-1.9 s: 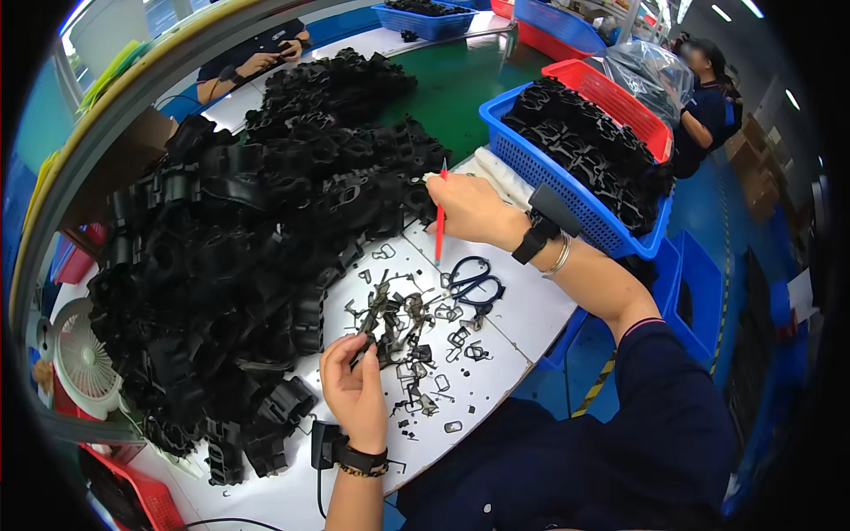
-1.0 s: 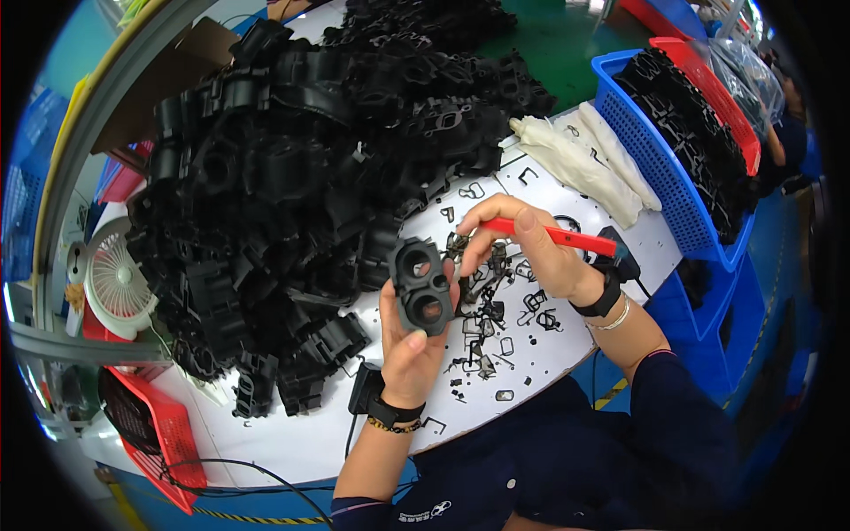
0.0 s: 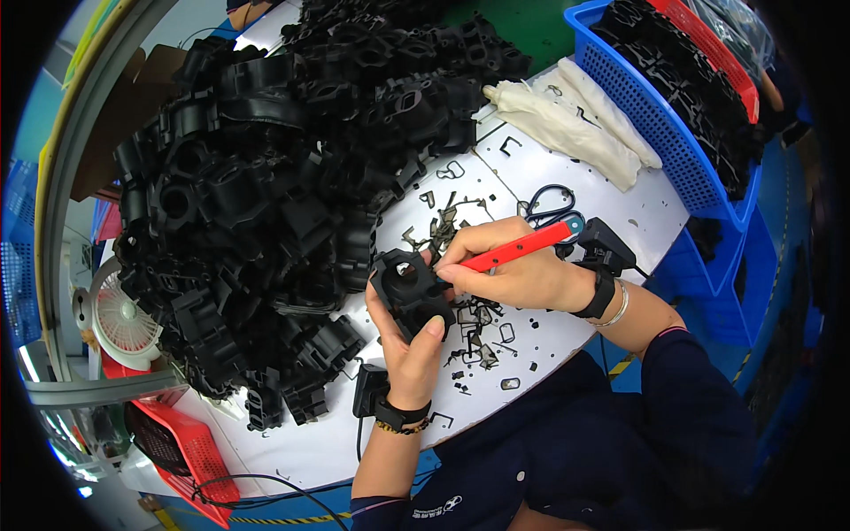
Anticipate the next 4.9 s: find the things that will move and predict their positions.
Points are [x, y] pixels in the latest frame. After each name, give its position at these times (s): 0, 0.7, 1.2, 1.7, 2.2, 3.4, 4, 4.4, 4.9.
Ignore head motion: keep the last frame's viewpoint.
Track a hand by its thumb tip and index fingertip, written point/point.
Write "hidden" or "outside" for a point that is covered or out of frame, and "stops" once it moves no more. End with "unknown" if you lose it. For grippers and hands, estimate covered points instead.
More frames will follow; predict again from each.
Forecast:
black molded housing with two round holes: [410, 292] [411, 293] [408, 293] [408, 295] [431, 295] [413, 294] stops
red-handled trimming knife: [513, 250] [482, 243] [526, 223] [516, 262] [534, 225] [521, 253] [521, 251] [524, 258] [487, 302]
left hand: [438, 318]/[385, 259] [422, 315]/[436, 280] [406, 311]/[430, 268] [394, 312]/[422, 278] [402, 315]/[436, 281] [448, 319]/[385, 260] [448, 312]/[376, 259] [422, 304]/[411, 268] [396, 293]/[427, 268]
right hand: [446, 274]/[456, 278] [454, 258]/[446, 276] [457, 253]/[461, 246] [451, 298]/[447, 289] [484, 188]/[450, 186] [453, 249]/[472, 256] [456, 266]/[456, 264] [463, 291]/[464, 283] [446, 284]/[452, 275]

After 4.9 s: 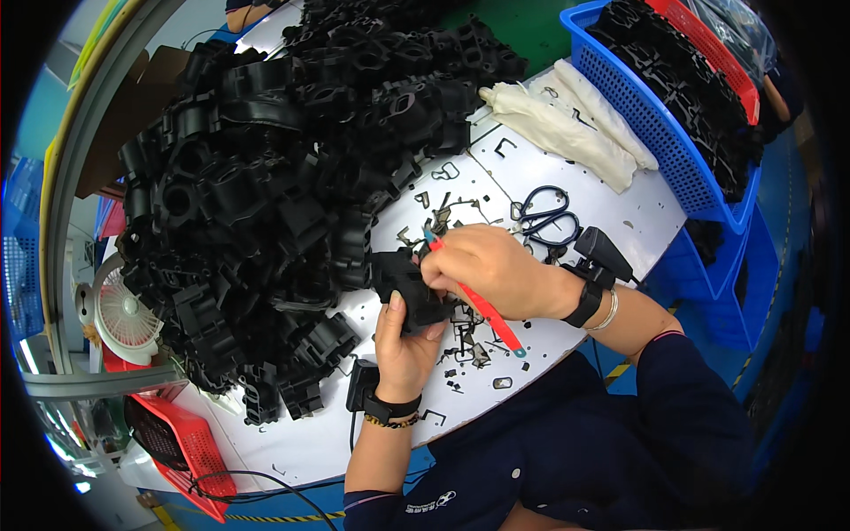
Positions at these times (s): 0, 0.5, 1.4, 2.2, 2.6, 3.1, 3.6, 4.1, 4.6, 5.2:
black molded housing with two round holes: [406, 288] [412, 289] [404, 291] [388, 285] [389, 282] [400, 284] [399, 301] [403, 314] [410, 306] [416, 306]
red-handled trimming knife: [478, 300] [479, 251] [503, 291] [481, 314] [476, 314] [503, 291] [532, 219] [512, 262] [500, 268] [498, 266]
left hand: [389, 290]/[421, 267] [391, 294]/[425, 276] [415, 304]/[385, 257] [407, 302]/[387, 262] [404, 304]/[396, 269] [413, 312]/[392, 257] [407, 330]/[384, 259] [384, 330]/[388, 270] [367, 301]/[415, 270] [374, 295]/[431, 272]
right hand: [438, 282]/[443, 274] [452, 220]/[456, 214] [444, 307]/[434, 283] [439, 297]/[438, 286] [438, 296]/[441, 289] [446, 289]/[447, 286] [461, 201]/[464, 198] [447, 258]/[413, 249] [445, 313]/[433, 299] [449, 315]/[441, 306]

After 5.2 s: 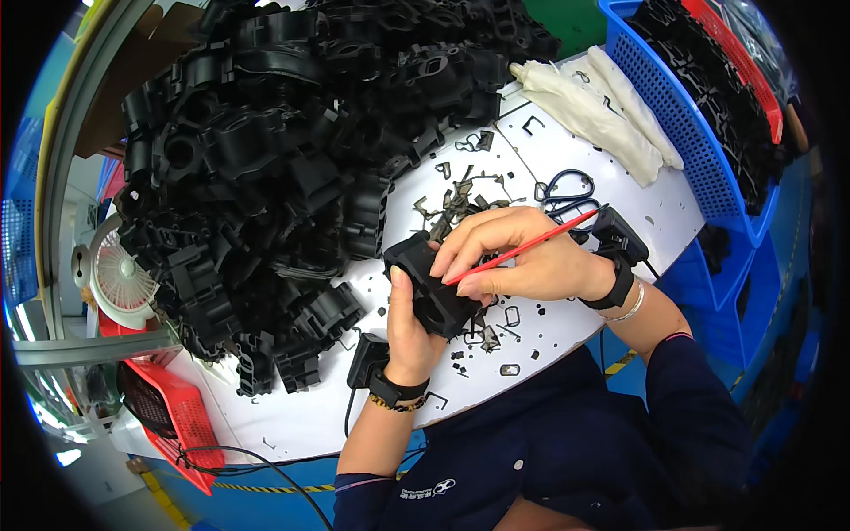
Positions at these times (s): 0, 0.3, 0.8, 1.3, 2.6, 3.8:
red-handled trimming knife: [522, 247] [529, 264] [524, 278] [522, 270] [517, 278] [517, 255]
left hand: [384, 267]/[446, 247] [391, 267]/[447, 247] [394, 265]/[444, 247] [395, 263]/[446, 250] [396, 267]/[439, 249] [386, 265]/[428, 259]
right hand: [465, 295]/[458, 285] [464, 298]/[459, 289] [456, 286]/[454, 277] [454, 290]/[451, 274] [449, 281]/[451, 270] [450, 283]/[450, 276]

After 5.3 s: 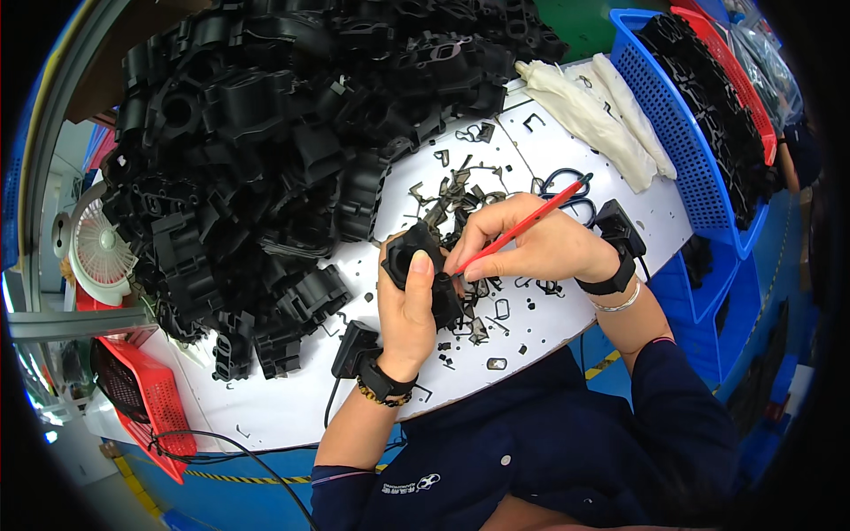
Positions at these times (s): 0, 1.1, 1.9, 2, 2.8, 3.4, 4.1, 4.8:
red-handled trimming knife: [521, 227] [507, 198] [519, 261] [515, 265] [516, 225] [510, 237] [525, 199] [478, 301]
left hand: [417, 254]/[432, 253] [411, 246]/[438, 251] [412, 251]/[427, 250] [414, 251]/[425, 251] [398, 248]/[441, 257] [388, 245]/[436, 253] [365, 256]/[432, 245] [397, 277]/[407, 237]
right hand: [469, 279]/[472, 269] [472, 223]/[474, 235] [459, 285]/[461, 272] [459, 286]/[460, 271] [468, 209]/[476, 202] [446, 256]/[457, 259] [461, 218]/[458, 240] [443, 278]/[455, 269]

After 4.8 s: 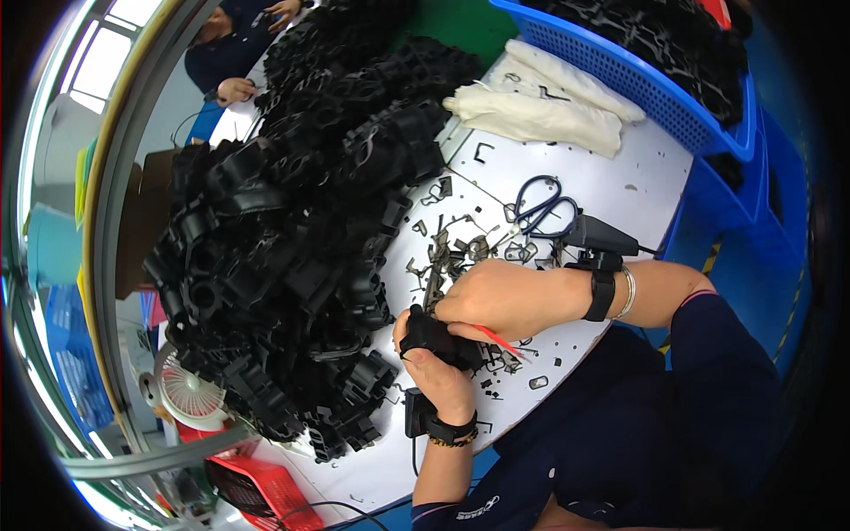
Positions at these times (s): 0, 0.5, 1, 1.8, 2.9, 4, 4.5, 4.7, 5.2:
black molded housing with two round holes: [438, 339] [421, 346] [430, 339] [429, 349] [441, 353] [438, 350] [435, 351] stops
red-handled trimming knife: [495, 339] [494, 243] [508, 278] [475, 265] [475, 265] [475, 265] [475, 265] [475, 265] [490, 284]
dark blue scissors: [534, 215] [534, 215] [534, 215] [529, 221] [532, 347] [524, 340] [517, 341] [522, 271] [551, 178]
left hand: [410, 350]/[420, 308] [364, 346]/[413, 308] [376, 345]/[422, 305] [385, 349]/[419, 316] [431, 353]/[432, 313] [430, 349]/[431, 313] [422, 345]/[427, 313] [407, 338]/[428, 313] [393, 341]/[427, 319]
right hand: [457, 332]/[463, 320] [438, 284]/[457, 287] [437, 315]/[459, 316] [545, 201]/[535, 201] [542, 359]/[543, 338] [538, 355]/[545, 329] [528, 356]/[538, 332] [537, 287]/[531, 267] [467, 260]/[465, 257]

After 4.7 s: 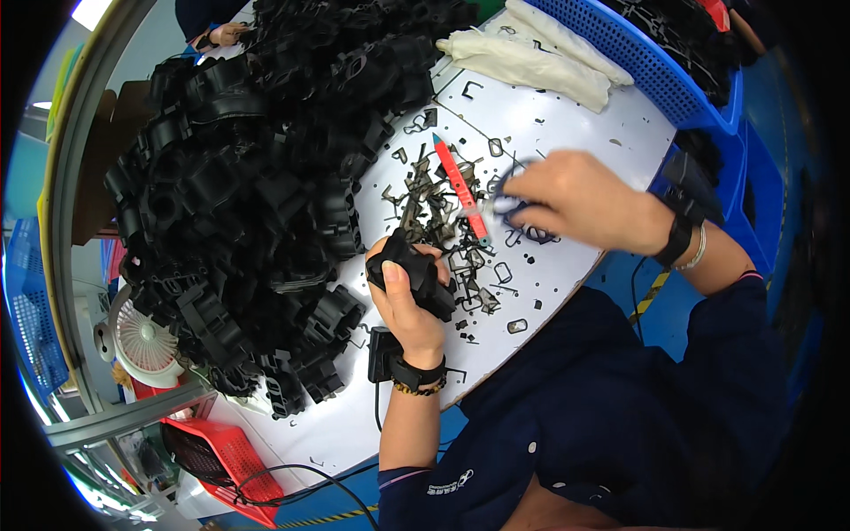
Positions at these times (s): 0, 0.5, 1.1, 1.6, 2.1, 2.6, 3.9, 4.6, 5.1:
black molded housing with two round holes: [410, 275] [409, 277] [405, 278] [405, 275] [421, 259] [415, 260] [426, 259] [417, 265] [419, 261]
red-handled trimming knife: [461, 189] [475, 213] [477, 207] [416, 131] [502, 122] [483, 172] [480, 209] [494, 122] [489, 166]
dark blue scissors: [509, 203] [541, 119] stops
left hand: [384, 262]/[406, 242] [368, 267]/[405, 248] [354, 274]/[393, 247] [355, 274]/[393, 244] [400, 260]/[408, 226] [394, 261]/[426, 231] [409, 263]/[430, 231] [428, 280]/[392, 223] [431, 261]/[397, 223]
right hand: [524, 220]/[518, 200] [451, 188]/[448, 186] [471, 193]/[469, 191] [435, 161]/[427, 128] [470, 113]/[436, 179] [429, 224]/[432, 228] [428, 199]/[427, 184] [440, 124]/[454, 126] [430, 204]/[435, 203]

